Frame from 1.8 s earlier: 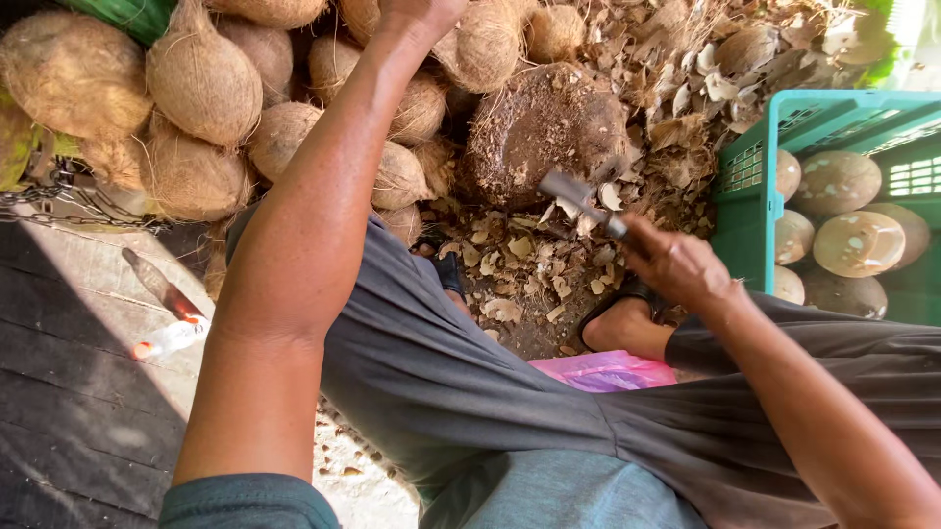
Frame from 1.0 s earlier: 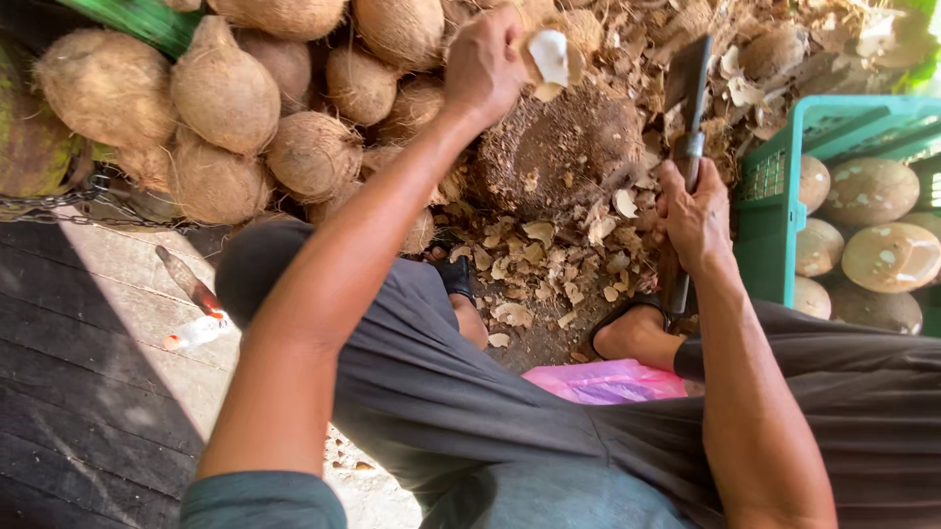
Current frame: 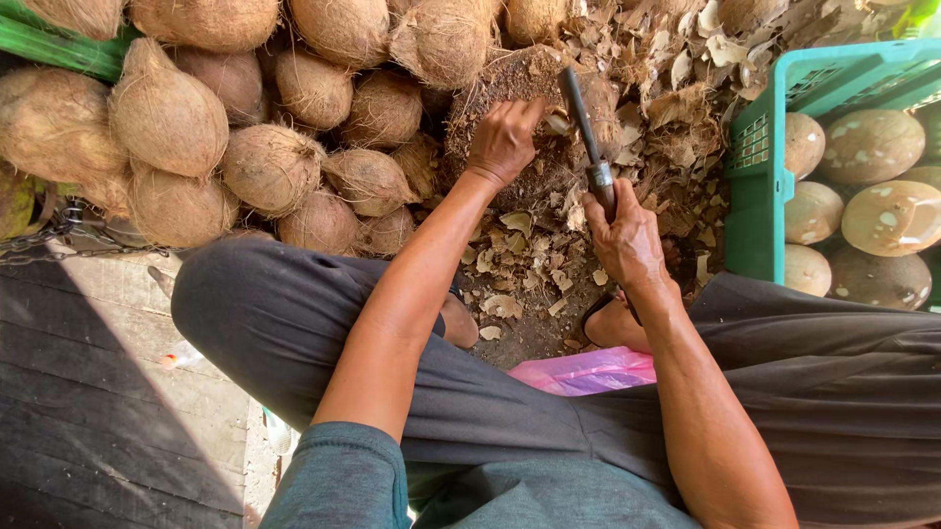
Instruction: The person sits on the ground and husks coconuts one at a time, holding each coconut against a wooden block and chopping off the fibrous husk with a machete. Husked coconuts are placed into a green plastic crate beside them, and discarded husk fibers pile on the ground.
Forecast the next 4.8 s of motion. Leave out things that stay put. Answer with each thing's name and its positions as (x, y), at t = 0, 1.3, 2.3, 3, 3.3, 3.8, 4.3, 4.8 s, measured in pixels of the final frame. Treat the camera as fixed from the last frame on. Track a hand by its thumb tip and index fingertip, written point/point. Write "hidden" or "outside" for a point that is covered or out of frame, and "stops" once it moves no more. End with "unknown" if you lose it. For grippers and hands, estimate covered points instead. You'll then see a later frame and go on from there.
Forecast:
machete with wooden handle: (600, 176) (575, 162) (593, 147) (582, 160) (605, 128) (557, 168) (568, 158) (549, 163)
small broken coconut piece: (553, 121) (532, 115) (546, 102) (533, 116) (539, 96) (523, 121) (510, 126) (511, 119)
left hand: (534, 102)/(542, 96) (514, 100)/(510, 110) (521, 92)/(521, 93) (509, 91)/(519, 91) (521, 89)/(521, 91) (523, 101)/(513, 79) (504, 101)/(491, 100) (498, 100)/(492, 93)
right hand: (589, 198)/(604, 200) (563, 182)/(571, 193) (581, 168)/(589, 186) (562, 177)/(580, 204) (587, 160)/(598, 184) (542, 189)/(555, 211) (557, 183)/(570, 200) (537, 187)/(549, 204)

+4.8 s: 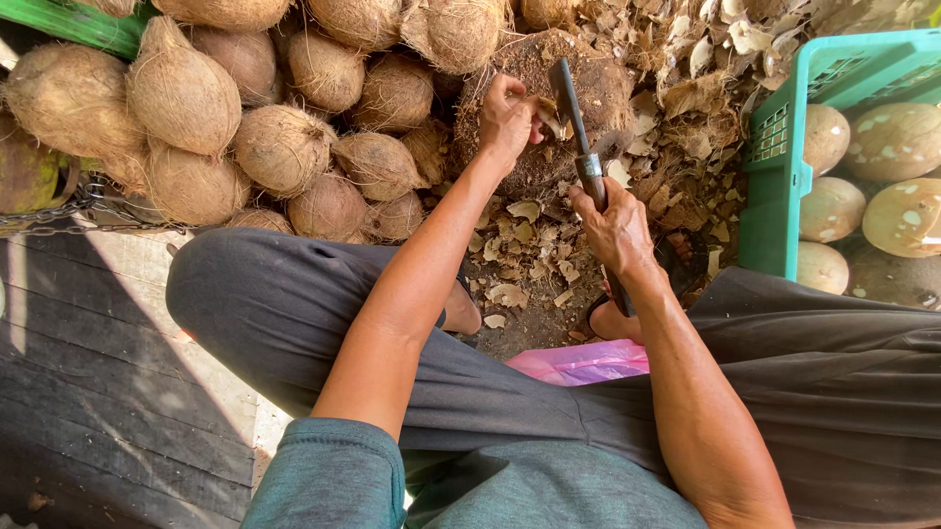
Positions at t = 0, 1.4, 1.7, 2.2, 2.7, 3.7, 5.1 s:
machete with wooden handle: (590, 166) (575, 163) (583, 155) (571, 165) (581, 156) (565, 167) (555, 170)
small broken coconut piece: (548, 118) (522, 107) (523, 107) (517, 111) (517, 110) (503, 112) (483, 121)
left hand: (536, 97)/(530, 90) (531, 95)/(532, 98) (531, 95)/(530, 101) (529, 96)/(528, 103) (523, 100)/(523, 99) (515, 104)/(520, 103) (503, 114)/(504, 114)
right hand: (576, 191)/(587, 209) (560, 184)/(574, 200) (570, 181)/(581, 202) (558, 185)/(572, 205) (563, 180)/(575, 200) (557, 189)/(565, 209) (544, 193)/(561, 214)

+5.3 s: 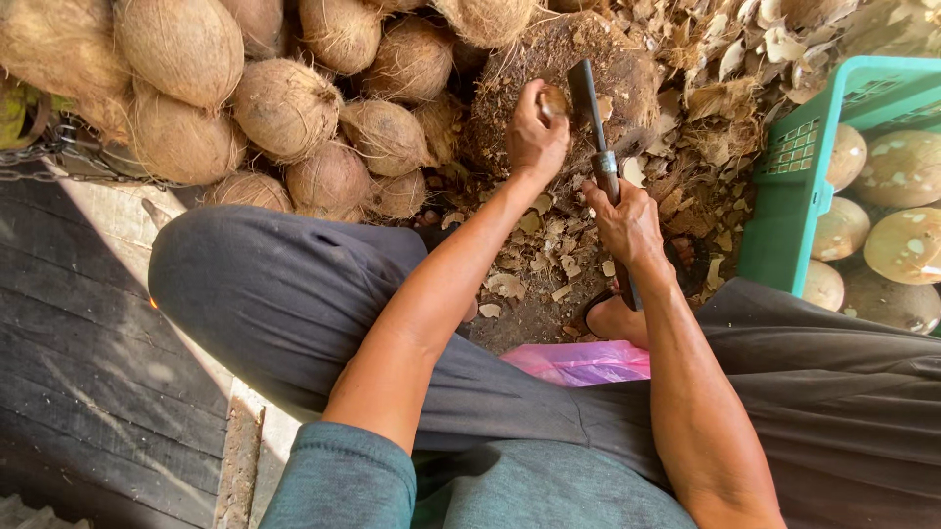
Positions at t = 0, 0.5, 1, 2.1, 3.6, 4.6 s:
machete with wooden handle: (604, 163) (589, 168) (599, 154) (591, 146) (582, 145) (638, 139)
small broken coconut piece: (551, 104) (547, 109) (552, 104) (518, 92) (518, 92) (584, 89)
left hand: (559, 108)/(543, 85) (535, 97)/(538, 93) (557, 88)/(547, 91) (507, 68)/(512, 92) (475, 82)/(483, 84) (527, 101)/(534, 84)
right hand: (590, 184)/(600, 210) (573, 191)/(591, 213) (581, 176)/(595, 202) (576, 168)/(590, 198) (569, 166)/(582, 189) (616, 167)/(626, 190)

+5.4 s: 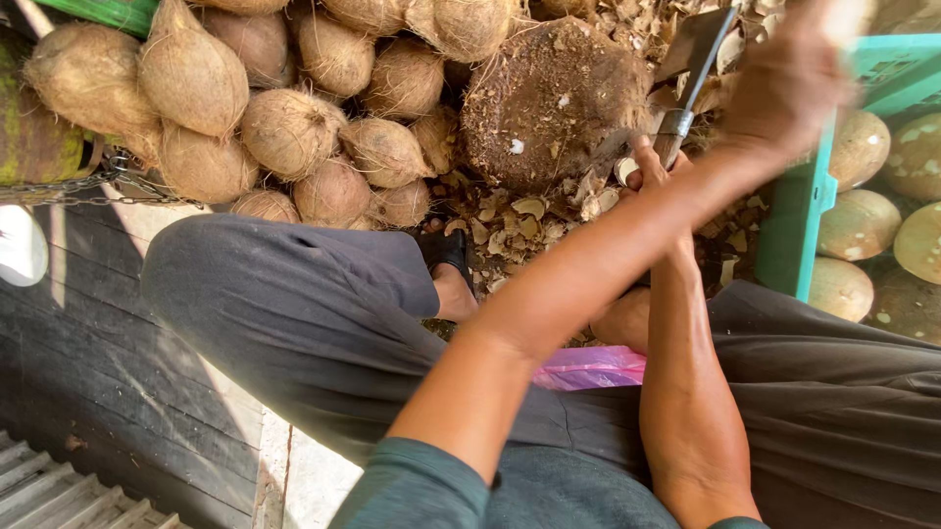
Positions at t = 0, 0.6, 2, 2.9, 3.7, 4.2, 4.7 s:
machete with wooden handle: (675, 125) (653, 116) (559, 114) (552, 150) (676, 108) (604, 136) (593, 139)
brown fibrous whole coconut: (207, 163) (207, 163) (207, 163) (145, 192) (37, 151) (467, 60) (510, 92)
left hand: (829, 47)/outside (483, 34)/(473, 2) (236, 213)/(196, 210) (170, 192)/(72, 179) (41, 170)/outside (496, 102)/outside (494, 39)/(476, 33)
right hand: (644, 143)/(644, 159) (620, 130)/(628, 150) (542, 140)/(557, 151) (539, 178)/(553, 190) (627, 135)/(634, 138) (572, 167)/(589, 173) (565, 154)/(571, 167)

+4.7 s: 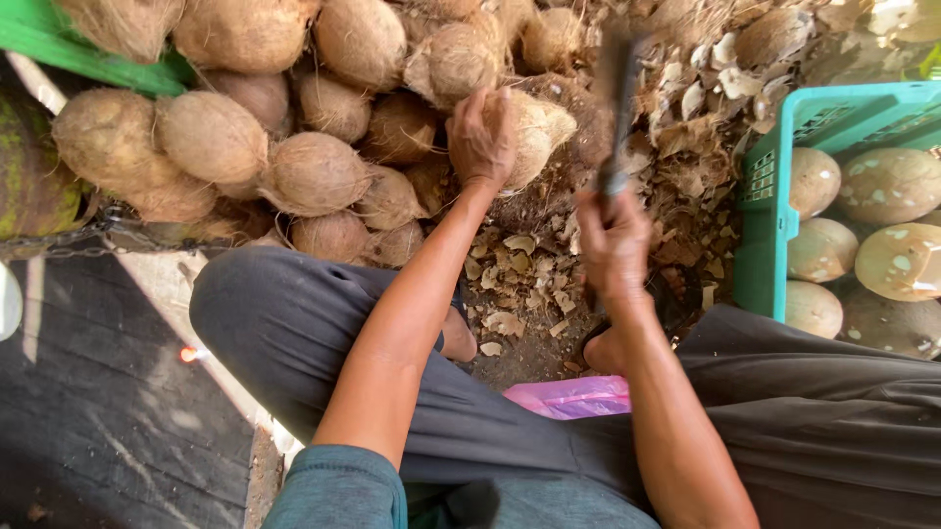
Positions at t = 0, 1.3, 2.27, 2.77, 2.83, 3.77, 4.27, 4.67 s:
machete with wooden handle: (612, 176) (617, 154) (564, 172) (564, 172) (564, 172) (555, 166) (694, 112) (584, 222)
brown fibrous whole coconut: (518, 138) (495, 155) (480, 172) (489, 179) (488, 179) (499, 157) (521, 158) (515, 157)
left hand: (510, 95)/(491, 90) (515, 148)/(480, 106) (487, 181)/(464, 115) (521, 176)/(480, 142) (519, 169)/(480, 145) (473, 120)/(454, 117) (529, 121)/(502, 121) (525, 121)/(499, 118)
right hand: (585, 189)/(590, 200) (583, 175)/(593, 198) (536, 178)/(526, 172) (533, 295)/(531, 297) (535, 324)/(518, 307) (571, 218)/(585, 182) (648, 154)/(672, 138) (577, 234)/(586, 238)

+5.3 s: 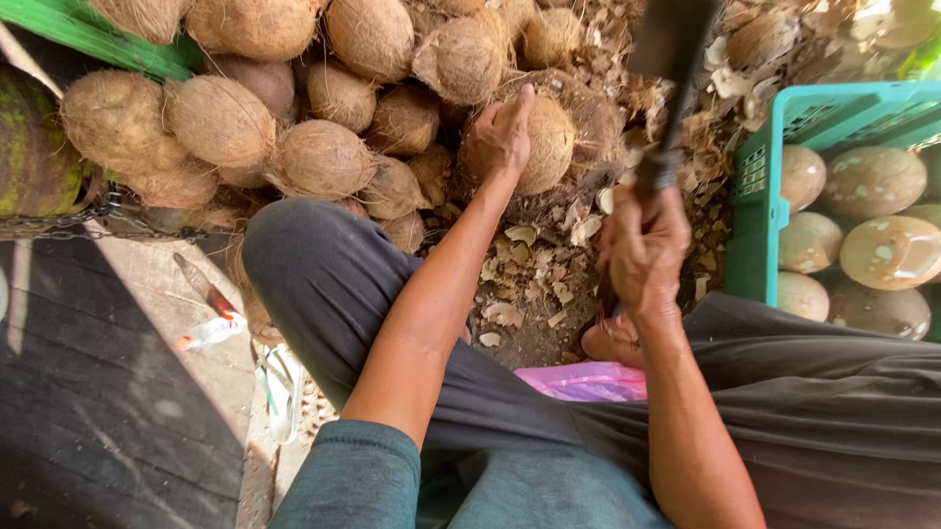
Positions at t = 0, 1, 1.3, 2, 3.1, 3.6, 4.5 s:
machete with wooden handle: (659, 169) (601, 183) (621, 165) (584, 181) (591, 182) (585, 195) (580, 188)
left hand: (521, 90)/(514, 116) (525, 94)/(515, 116) (525, 94)/(515, 110) (518, 94)/(510, 112) (518, 111)/(501, 115) (511, 101)/(506, 127) (517, 101)/(511, 113)
right hand: (618, 204)/(618, 207) (587, 194)/(588, 206) (601, 194)/(600, 209) (578, 196)/(582, 208) (575, 204)/(585, 224) (571, 213)/(579, 233) (565, 209)/(574, 217)

